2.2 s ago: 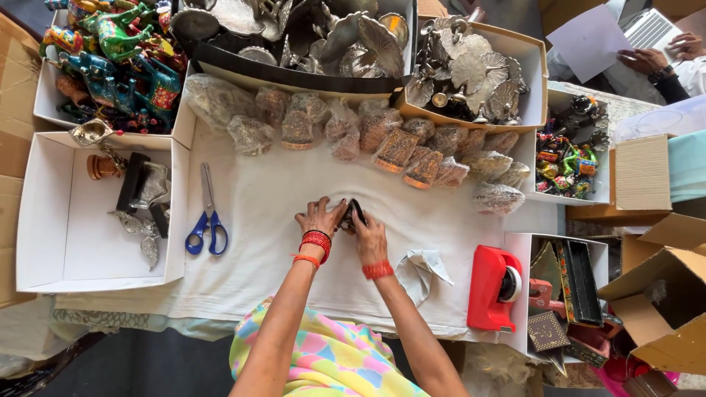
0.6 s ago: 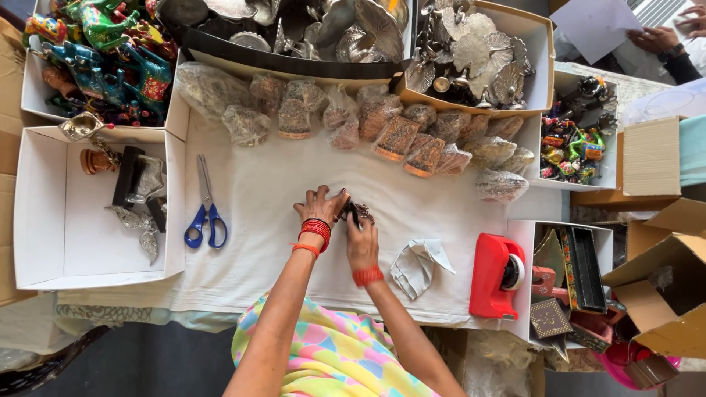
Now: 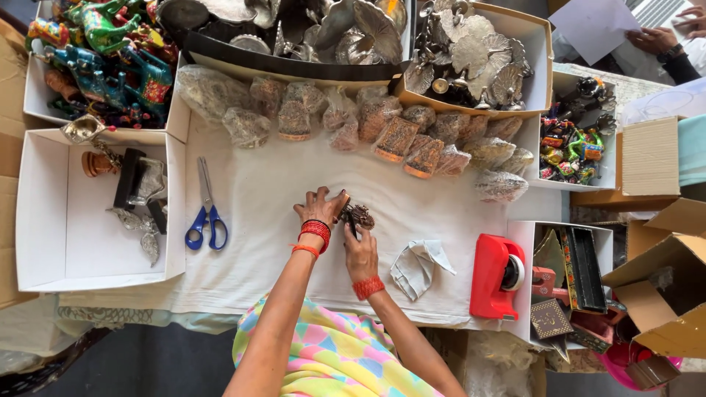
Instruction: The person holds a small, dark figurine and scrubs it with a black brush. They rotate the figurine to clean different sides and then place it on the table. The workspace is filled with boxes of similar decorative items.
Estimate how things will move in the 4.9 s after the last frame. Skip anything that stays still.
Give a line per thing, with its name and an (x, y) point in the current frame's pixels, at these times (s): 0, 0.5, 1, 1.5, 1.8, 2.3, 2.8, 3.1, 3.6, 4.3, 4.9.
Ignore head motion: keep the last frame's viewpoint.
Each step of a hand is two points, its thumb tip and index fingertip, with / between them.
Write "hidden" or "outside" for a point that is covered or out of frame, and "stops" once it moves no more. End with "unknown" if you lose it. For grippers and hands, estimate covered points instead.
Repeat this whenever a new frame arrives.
small dark copper figurine: (355, 214) (357, 214) (345, 210) stops
black scrubbing brush: (351, 224) (346, 212) (358, 188) (355, 197) (352, 202) (358, 191) (357, 195) (353, 209) (358, 193) stops
right hand: (349, 243)/(346, 224) (342, 228)/(350, 207) (351, 197)/(361, 181) (349, 206)/(359, 192) (349, 213)/(361, 198) (349, 197)/(362, 185) (352, 203)/(365, 189) (348, 221)/(360, 204) (348, 200)/(362, 186) stops

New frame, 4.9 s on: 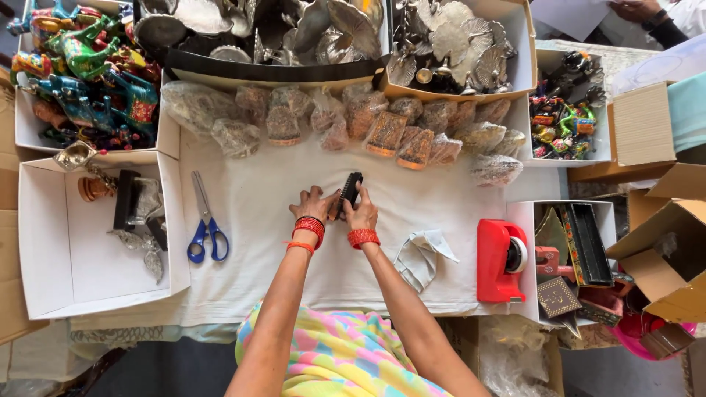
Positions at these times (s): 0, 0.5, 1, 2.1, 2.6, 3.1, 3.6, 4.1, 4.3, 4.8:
small dark copper figurine: (336, 207) (337, 207) (355, 212) (356, 212) (341, 207) (339, 208) (352, 209) (355, 211) (347, 208) (356, 210)
black scrubbing brush: (350, 190) (348, 192) (343, 215) (342, 216) (351, 187) (349, 189) (357, 215) (355, 227) (352, 202) (349, 219)
right hand: (345, 200)/(357, 182) (345, 203)/(356, 184) (339, 233)/(347, 210) (337, 235)/(342, 211) (349, 205)/(350, 180) (345, 205)/(343, 183) (353, 233)/(352, 210) (351, 247)/(352, 221) (348, 219)/(349, 197) (342, 243)/(346, 217)

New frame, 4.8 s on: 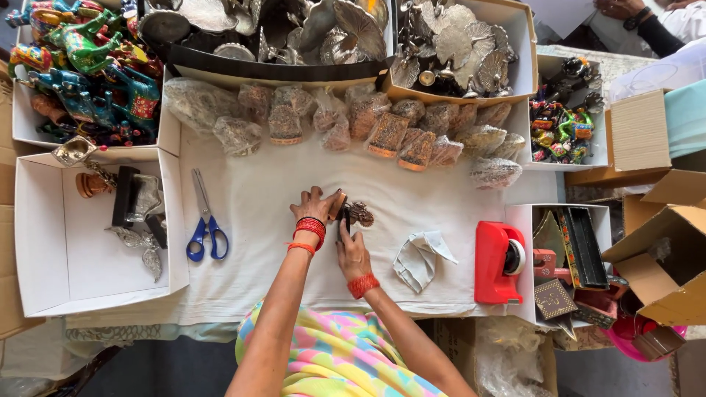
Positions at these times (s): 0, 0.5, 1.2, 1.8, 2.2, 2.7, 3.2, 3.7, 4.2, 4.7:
black scrubbing brush: (346, 221) (353, 207) (364, 216) (358, 205) (356, 202) (369, 229) (362, 217) (348, 196) (350, 200) (348, 221)
right hand: (339, 244)/(343, 218) (357, 226)/(351, 201) (372, 233)/(363, 210) (369, 224)/(359, 199) (370, 218)/(359, 194) (383, 251)/(369, 228) (376, 236)/(362, 212) (353, 217)/(349, 190) (352, 216)/(352, 193) (354, 243)/(347, 219)

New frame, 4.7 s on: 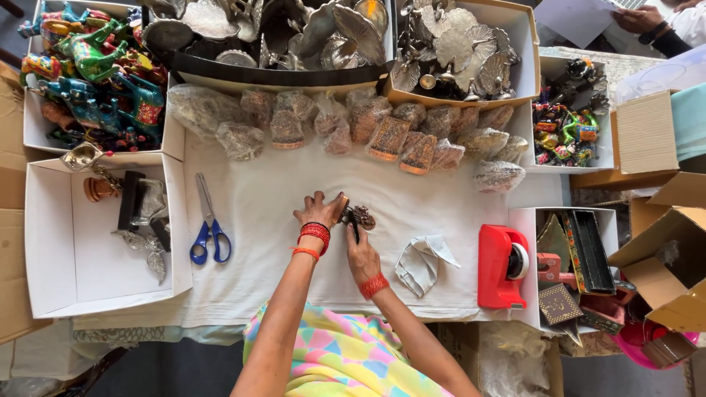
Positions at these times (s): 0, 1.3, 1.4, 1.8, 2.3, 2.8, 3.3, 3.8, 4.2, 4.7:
small dark copper figurine: (356, 216) (354, 213) (350, 211) (351, 214) (346, 210) (349, 212) (354, 213) (358, 216) (359, 214) (361, 192)
black scrubbing brush: (352, 224) (372, 226) (363, 210) (371, 225) (351, 196) (358, 204) (371, 229) (372, 197) (403, 245) (403, 246)
left hand: (330, 212)/(340, 193) (331, 208)/(340, 192) (335, 209)/(340, 193) (333, 208)/(339, 194) (334, 210)/(338, 193) (332, 210)/(341, 192) (335, 208)/(341, 193) (340, 207)/(342, 194) (351, 219)/(344, 197) (343, 200)/(349, 197)
right hand: (357, 247)/(350, 223) (385, 246)/(371, 222) (375, 228)/(363, 206) (383, 245)/(369, 223) (360, 216)/(352, 193) (370, 220)/(359, 199) (387, 252)/(372, 231) (375, 213)/(378, 192) (403, 257)/(411, 238) (403, 255)/(411, 236)

